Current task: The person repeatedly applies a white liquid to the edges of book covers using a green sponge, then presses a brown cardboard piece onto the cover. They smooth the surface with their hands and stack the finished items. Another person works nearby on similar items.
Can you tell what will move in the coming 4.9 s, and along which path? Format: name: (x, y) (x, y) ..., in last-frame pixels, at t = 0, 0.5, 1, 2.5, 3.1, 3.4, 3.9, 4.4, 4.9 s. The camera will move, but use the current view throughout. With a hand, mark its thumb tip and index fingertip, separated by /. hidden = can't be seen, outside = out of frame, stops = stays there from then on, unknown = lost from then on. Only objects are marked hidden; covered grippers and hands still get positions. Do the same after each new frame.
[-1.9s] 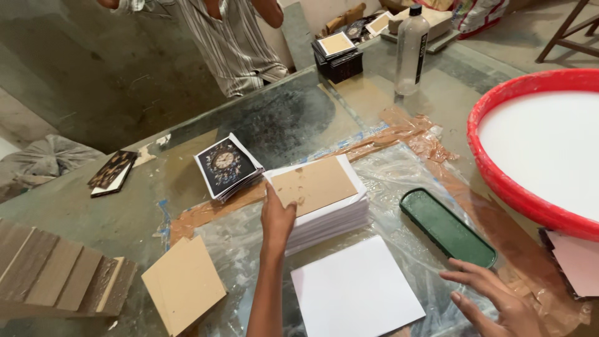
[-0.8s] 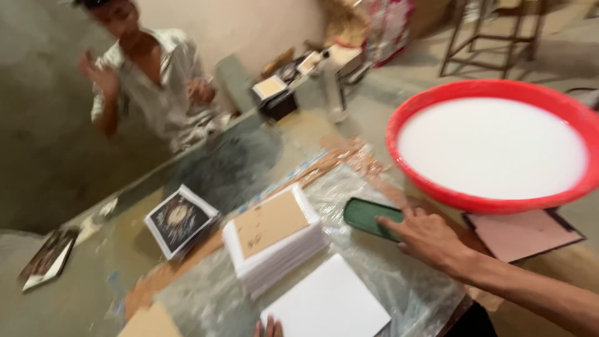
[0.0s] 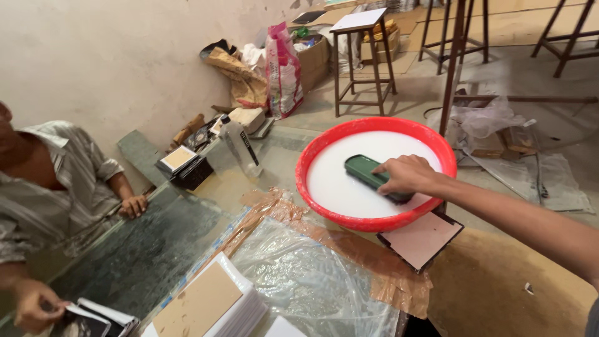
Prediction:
green scrub brush: (377, 178) (306, 267) (302, 270) (294, 306) (312, 292) outside (265, 267) (334, 261) (334, 261)
right hand: (382, 195)/(374, 172) (316, 302)/(294, 265) (308, 301)/(291, 271) outside/(273, 292) (300, 325)/(295, 276) outside (279, 313)/(275, 267) outside/(302, 330) outside

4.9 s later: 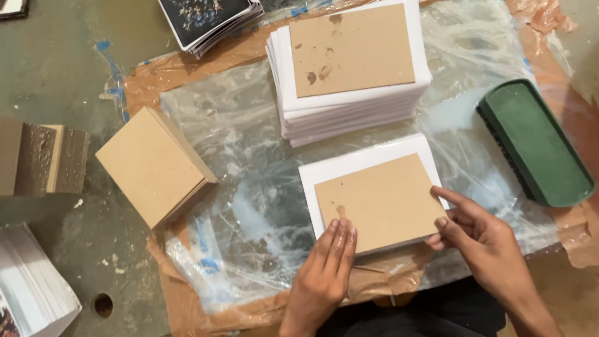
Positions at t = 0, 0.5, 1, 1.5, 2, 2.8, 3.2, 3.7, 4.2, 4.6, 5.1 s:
white cover sheet: (374, 195) (374, 195) (374, 195) (374, 195) (374, 195) (374, 195) (375, 193) (373, 188) (368, 180) (371, 184) (371, 174)
brown cardboard piece: (380, 202) (372, 185) (374, 198) (381, 207) (380, 200) (380, 200) (376, 196) (374, 191) (370, 184) (375, 187) (376, 177)
left hand: (343, 252)/(351, 222) (337, 246)/(347, 214) (330, 251)/(343, 221) (329, 190)/(302, 166) (328, 188)/(301, 168) (327, 188)/(300, 174) (314, 181)/(293, 178) (306, 178)/(293, 174) (301, 164)/(289, 162) (301, 162)/(290, 159) (306, 154)/(296, 148)
right hand: (440, 219)/(436, 186) (422, 215)/(423, 183) (419, 216)/(421, 184) (389, 220)/(385, 191) (385, 217)/(382, 190) (382, 215)/(381, 187) (383, 218)/(380, 189) (382, 213)/(379, 184) (382, 212)/(380, 186) (511, 226)/(480, 207) outside

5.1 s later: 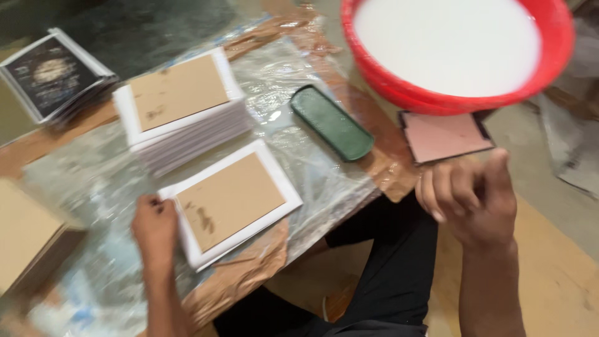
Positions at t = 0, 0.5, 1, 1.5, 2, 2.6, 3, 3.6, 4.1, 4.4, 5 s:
white cover sheet: (230, 202) (227, 204) (217, 208) (219, 205) (226, 206) (229, 205) (233, 207) (228, 203) (231, 204) stops
brown cardboard piece: (230, 202) (228, 204) (217, 207) (220, 205) (226, 206) (229, 205) (233, 207) stops
left hand: (164, 201)/(156, 199) (165, 205)/(158, 206) (167, 202)/(161, 203) (166, 201)/(164, 202) (166, 204)/(165, 205) (170, 205)/(164, 205) (175, 206)/(167, 206) (167, 201)/(159, 201) (168, 205)/(160, 204) (168, 203)/(160, 202) (167, 214)/(167, 207)
right hand: (510, 153)/(477, 211) (563, 216)/(548, 255) (461, 201)/(466, 229) (416, 256)/(438, 272) (448, 220)/(462, 247) (507, 202)/(513, 220) (522, 272)/(531, 296) (387, 249)/(377, 229) (343, 256)/(345, 222) (358, 258)/(352, 259) (292, 243)/(284, 232)

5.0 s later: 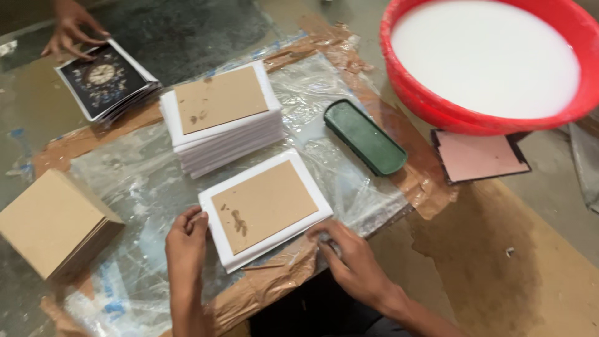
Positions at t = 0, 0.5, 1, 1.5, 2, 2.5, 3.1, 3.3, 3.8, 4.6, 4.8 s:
green scrub brush: (365, 137) (365, 137) (365, 137) (365, 137) (365, 137) (359, 157) (362, 168) (311, 183) (276, 165) (359, 140) (359, 140)
white cover sheet: (265, 207) (264, 214) (263, 218) (219, 129) (215, 110) stops
brown cardboard piece: (265, 207) (263, 214) (263, 218) (216, 128) (213, 110) stops
brown cardboard piece: (52, 222) (52, 222) (52, 222) (52, 222) (52, 222) (52, 222) (52, 222) (52, 222) (52, 222) (102, 178) (253, 214)
left hand: (203, 213)/(202, 207) (240, 240)/(210, 212) (247, 249)/(207, 220) (189, 164)/(161, 138) (174, 133)/(117, 121) (239, 279)/(211, 222) (258, 241)/(265, 194) (365, 235)/(343, 221) (253, 275)/(240, 247) (91, 245)/(80, 226) (223, 258)/(220, 229)
right hand: (324, 247)/(316, 236) (306, 230)/(292, 207) (294, 229)/(286, 208) (343, 202)/(338, 188) (345, 219)/(337, 197) (341, 166)/(352, 132) (335, 168)/(351, 127) (283, 184)/(310, 142) (270, 186)/(275, 142) (316, 221)/(310, 201) (314, 208)/(302, 193)

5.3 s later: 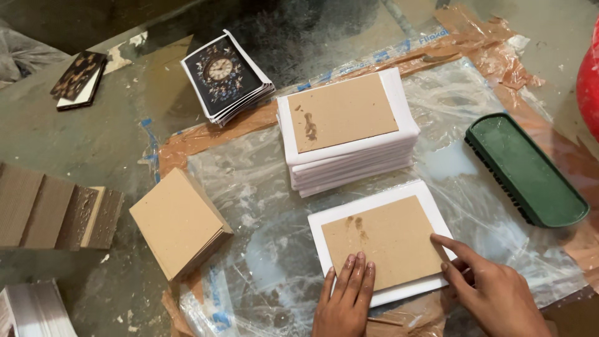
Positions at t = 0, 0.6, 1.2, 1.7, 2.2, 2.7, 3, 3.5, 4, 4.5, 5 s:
left hand: (362, 295)/(368, 265) (361, 294)/(368, 264) (337, 240)/(308, 213) (335, 241)/(305, 217) (336, 242)/(314, 230) (336, 242)/(309, 221) (335, 243)/(309, 225) (327, 241)/(306, 234) (319, 228)/(298, 211) (322, 241)/(298, 216) (327, 246)/(318, 246)
right hand: (445, 270)/(437, 233) (434, 262)/(435, 237) (378, 270)/(373, 237) (377, 271)/(370, 237) (378, 274)/(372, 238) (380, 272)/(375, 239) (378, 272)/(374, 240) (375, 273)/(370, 243) stops

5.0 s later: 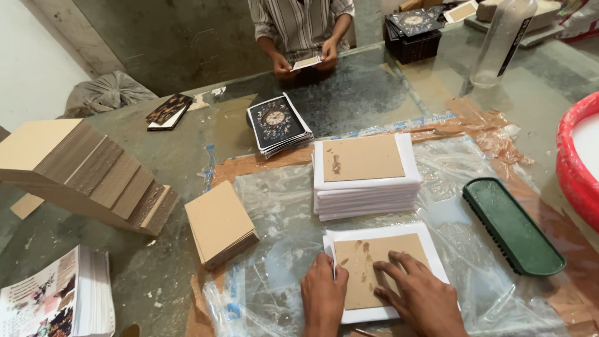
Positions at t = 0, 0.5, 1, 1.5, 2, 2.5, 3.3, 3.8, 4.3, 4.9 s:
green scrub brush: (513, 226) (513, 226) (513, 226) (500, 206) (425, 255) (358, 262) (512, 227) stops
white cover sheet: (384, 271) (384, 244) (370, 151) stops
brown cardboard piece: (384, 271) (382, 242) (370, 151) stops
brown cardboard piece: (219, 222) (219, 222) (219, 222) (219, 222) (219, 222) (219, 222) (214, 215) (394, 269) (388, 263) (388, 259)
left hand: (340, 263)/(332, 263) (351, 255)/(330, 215) (346, 159)/(315, 137) (347, 302)/(336, 241) (346, 304)/(337, 248) (511, 319)/(484, 275) (246, 213)/(238, 222) (361, 294)/(367, 275) (359, 312)/(367, 284) (355, 263)/(333, 237)
right hand: (379, 288)/(378, 262) (421, 275)/(420, 248) (537, 274)/(539, 256) (494, 232)/(512, 202) (410, 290)/(418, 242) (341, 292)/(362, 229) (496, 291)/(493, 260) (455, 293)/(450, 277) (439, 284)/(434, 262) (406, 269)/(405, 250)

